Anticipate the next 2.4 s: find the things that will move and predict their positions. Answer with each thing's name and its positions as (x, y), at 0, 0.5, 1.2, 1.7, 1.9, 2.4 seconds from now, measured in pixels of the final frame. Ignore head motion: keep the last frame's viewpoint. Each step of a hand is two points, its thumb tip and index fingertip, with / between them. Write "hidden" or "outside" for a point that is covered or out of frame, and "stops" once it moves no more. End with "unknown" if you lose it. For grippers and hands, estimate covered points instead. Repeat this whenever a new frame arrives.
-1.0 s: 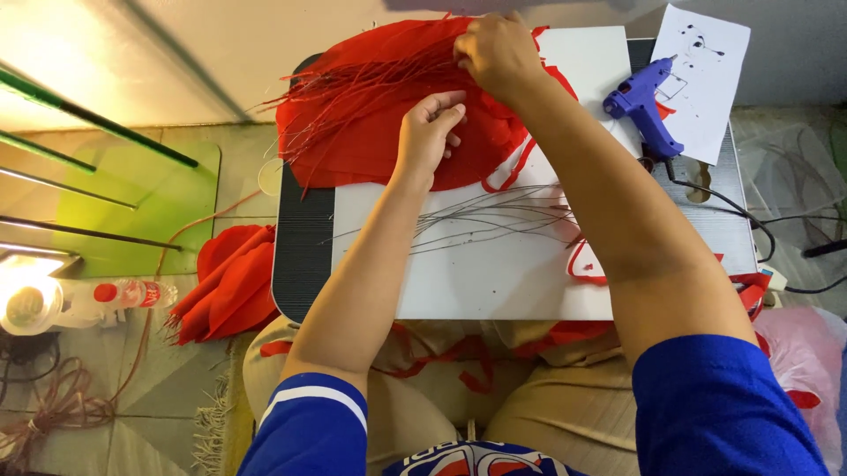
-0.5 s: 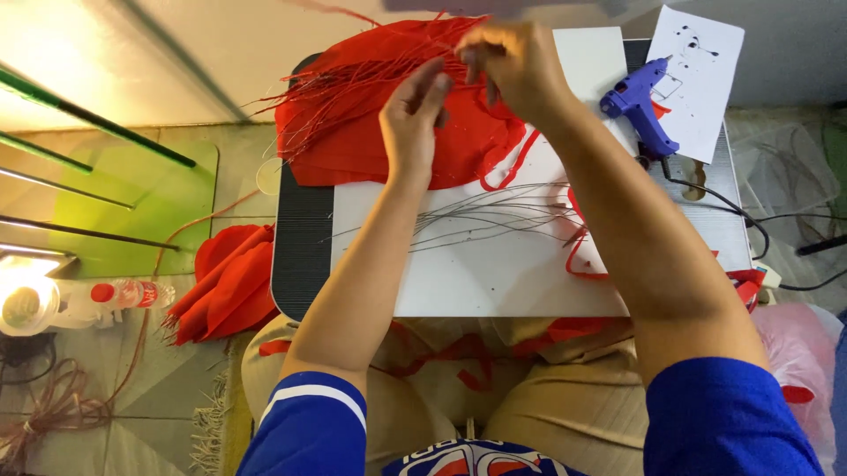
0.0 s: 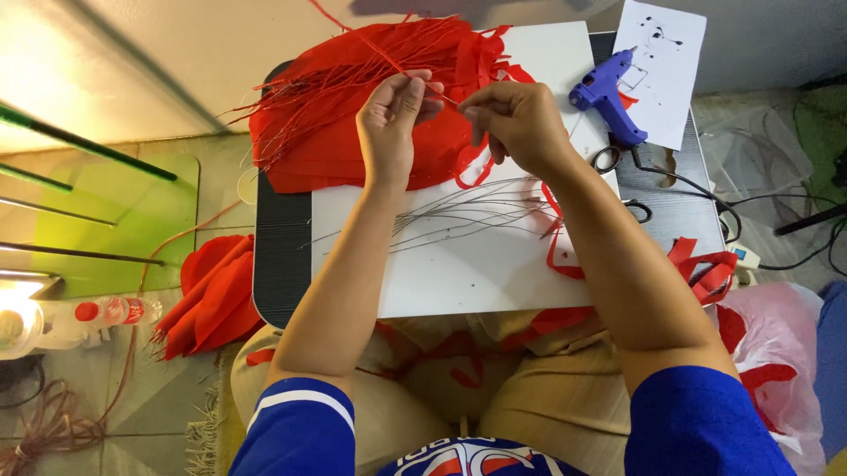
red-wrapped wire stem: (376, 50) (334, 75) (356, 105) (347, 110) (353, 110) (355, 108)
blue hot glue gun: (603, 90) (603, 90) (604, 82) (592, 35) (534, 76) (522, 84)
left hand: (419, 84)/(428, 77) (417, 84)/(420, 72) (409, 84)/(414, 70) (396, 79)/(392, 62) (400, 79)/(395, 62) (406, 79)/(404, 63)
right hand: (468, 111)/(461, 117) (470, 110)/(470, 112) (598, 115)/(628, 91) (572, 81)/(557, 73) (525, 115)/(514, 118) (508, 119)/(504, 103)

